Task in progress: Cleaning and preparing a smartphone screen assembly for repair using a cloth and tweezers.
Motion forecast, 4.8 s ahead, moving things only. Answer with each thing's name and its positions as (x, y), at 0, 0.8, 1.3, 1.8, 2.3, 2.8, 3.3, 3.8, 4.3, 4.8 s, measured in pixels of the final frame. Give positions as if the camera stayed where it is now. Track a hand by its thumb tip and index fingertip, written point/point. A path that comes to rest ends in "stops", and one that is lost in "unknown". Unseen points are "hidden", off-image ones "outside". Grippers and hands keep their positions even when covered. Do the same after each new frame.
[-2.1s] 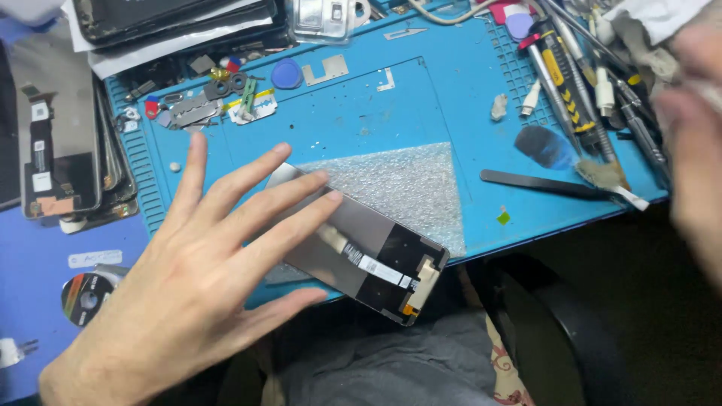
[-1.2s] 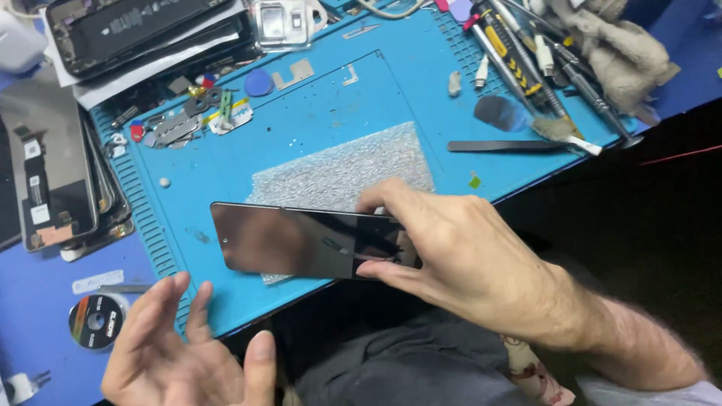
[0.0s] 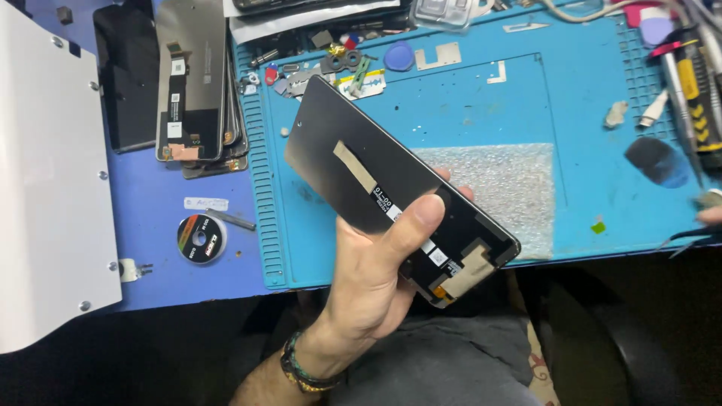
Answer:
black smartphone screen assembly with flex cable: (397, 192) (388, 191) (393, 192) (394, 193) (395, 195) (397, 210) (409, 225) (394, 211) (396, 211) (402, 197)
black curved tweezers: hidden (590, 198) (586, 203) (591, 209) (592, 212) (623, 275) (636, 268) (628, 247) (626, 250) (612, 261)
left hand: (438, 204)/(437, 173) (425, 186)/(414, 162) (426, 185)/(404, 160) (427, 183)/(401, 151) (433, 191)/(410, 162) (452, 221)/(436, 203) (460, 224)/(432, 190) (437, 217)/(407, 180) (450, 221)/(432, 184) (456, 204)/(446, 228)

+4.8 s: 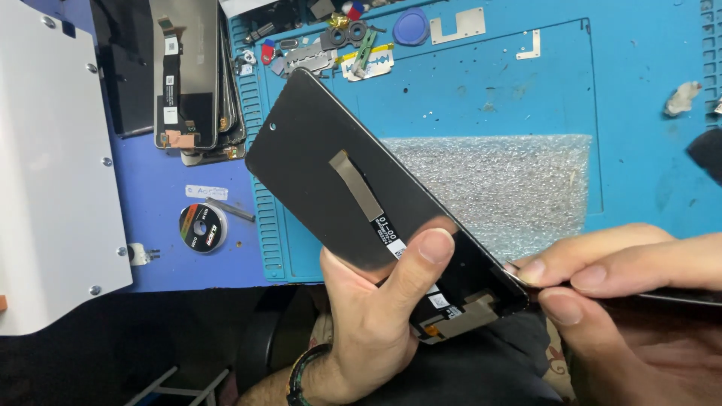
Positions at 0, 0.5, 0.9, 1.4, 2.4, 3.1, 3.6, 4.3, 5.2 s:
black smartphone screen assembly with flex cable: (381, 214) (395, 226) (404, 232) (356, 237) (386, 254) (404, 254) (407, 252) (392, 272) (394, 342)
black curved tweezers: (637, 295) (616, 278) (607, 271) (609, 293) (613, 344) (611, 348) (615, 337) (578, 372) (562, 392)
left hand: (442, 228)/(434, 251) (463, 256)/(448, 272) (477, 269)/(479, 261) (477, 224)/(474, 174) (416, 255)/(429, 226) (438, 255)/(450, 214) (442, 259)/(454, 213) (389, 241)/(406, 238) (378, 275)/(387, 303)
right hand: (559, 271)/(591, 279) (536, 255)/(572, 271) (520, 229)/(553, 251) unknown

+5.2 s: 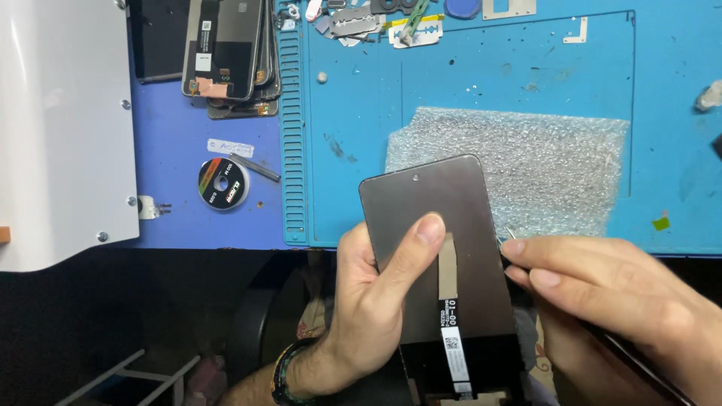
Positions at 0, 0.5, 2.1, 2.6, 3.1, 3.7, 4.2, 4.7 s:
black smartphone screen assembly with flex cable: (447, 289) (464, 290) (460, 321) (488, 318) (495, 315) (495, 317) (489, 322) (479, 324)
black curved tweezers: (609, 341) (622, 321) (669, 285) (650, 284) (634, 283) (632, 287) (625, 278) (643, 254)
left hand: (436, 223)/(439, 253) (458, 223)/(440, 266) (473, 229)/(477, 226) (501, 234)/(515, 210) (511, 231)/(524, 210) (509, 233)/(518, 217) (508, 242)/(514, 234) (510, 244)/(517, 235)
right hand: (539, 310)/(535, 265) (550, 287)/(546, 252) (575, 252)/(620, 255) unknown

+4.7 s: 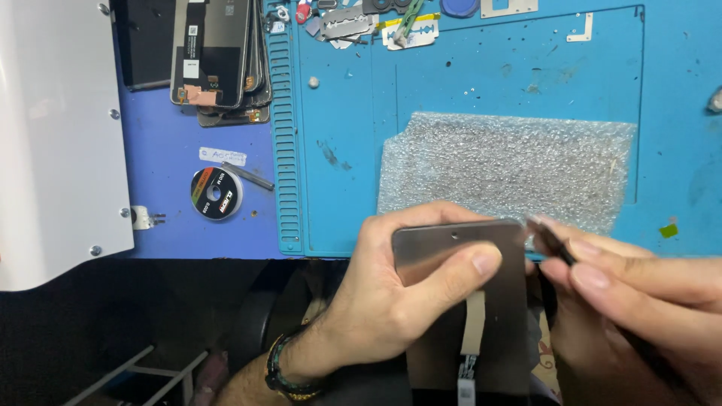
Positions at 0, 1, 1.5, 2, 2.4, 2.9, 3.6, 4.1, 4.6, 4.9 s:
black smartphone screen assembly with flex cable: (466, 344) (440, 273) (449, 261) (448, 276) (455, 271) (444, 279) (419, 303) (415, 305) (418, 298) (431, 292)
black curved tweezers: (635, 275) (673, 224) (660, 234) (645, 233) (702, 201) (644, 180) (600, 219) (560, 232) (637, 168) (669, 189)
left hand: (498, 263)/(506, 250) (481, 184)/(496, 168) (488, 175)/(503, 158) (498, 191)/(512, 178) (504, 198)/(514, 189) (504, 219)/(499, 229) (499, 238)/(470, 253) (499, 231)/(475, 257) (497, 228)/(459, 254) (491, 220)/(507, 219)

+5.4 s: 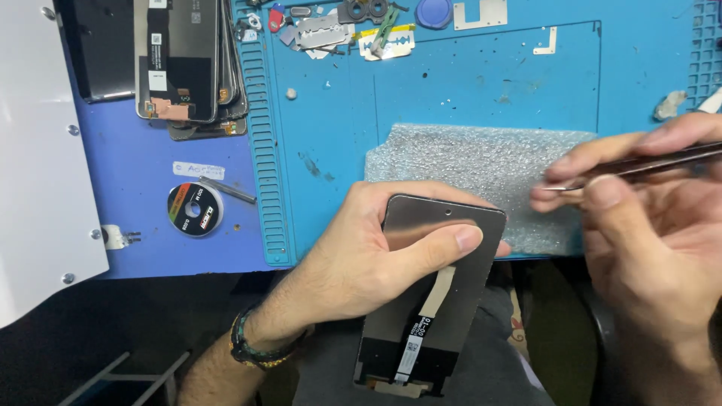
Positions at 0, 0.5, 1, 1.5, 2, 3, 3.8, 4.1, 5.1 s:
black smartphone screen assembly with flex cable: (429, 298) (426, 295) (421, 296) (417, 298) (411, 302) (418, 301) (422, 296) (420, 296) (417, 299)
black curved tweezers: (649, 167) (617, 219) (614, 225) (614, 255) (612, 250) (604, 237) (612, 244) stops
left hand: (474, 235)/(491, 219) (474, 238)/(494, 222) (472, 236)/(493, 225) (470, 235)/(488, 232) (468, 244)/(470, 254) (474, 246)/(469, 259) (476, 248)/(482, 256) (476, 250)/(486, 254) (472, 259)/(483, 255)
right hand: (615, 180)/(641, 148) (547, 211)/(584, 209) (545, 213)/(582, 219) (538, 202)/(539, 216) (540, 208)/(534, 216) (521, 216)/(554, 229) (554, 231)/(583, 232) (559, 232)/(588, 234) (548, 230)/(564, 231)

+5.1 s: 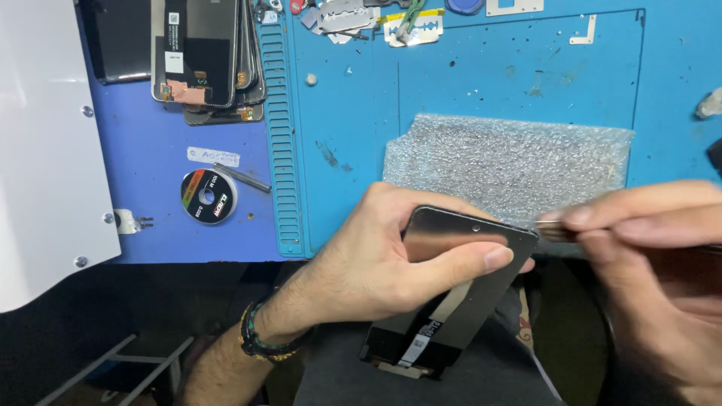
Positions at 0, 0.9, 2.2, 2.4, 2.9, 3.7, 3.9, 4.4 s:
black smartphone screen assembly with flex cable: (446, 298) (448, 301) (455, 303) (457, 303) (461, 303) (470, 305) (468, 303) (462, 302)
black curved tweezers: (654, 245) (650, 258) (661, 250) (659, 251) (657, 250) (654, 254) (690, 269) (663, 259)
left hand: (508, 258)/(516, 254) (511, 267)/(518, 263) (517, 272)/(523, 268) (518, 274)/(527, 265) (519, 277)/(530, 267) (521, 293)/(532, 262) (521, 282)/(530, 272) (521, 282)/(532, 266)
right hand: (584, 230)/(603, 233) (577, 240)/(612, 253) (614, 262)/(645, 243) (624, 261)/(646, 243) (627, 265)/(639, 245) (594, 259)/(610, 252) (698, 265)/(659, 258) (632, 267)/(652, 252)

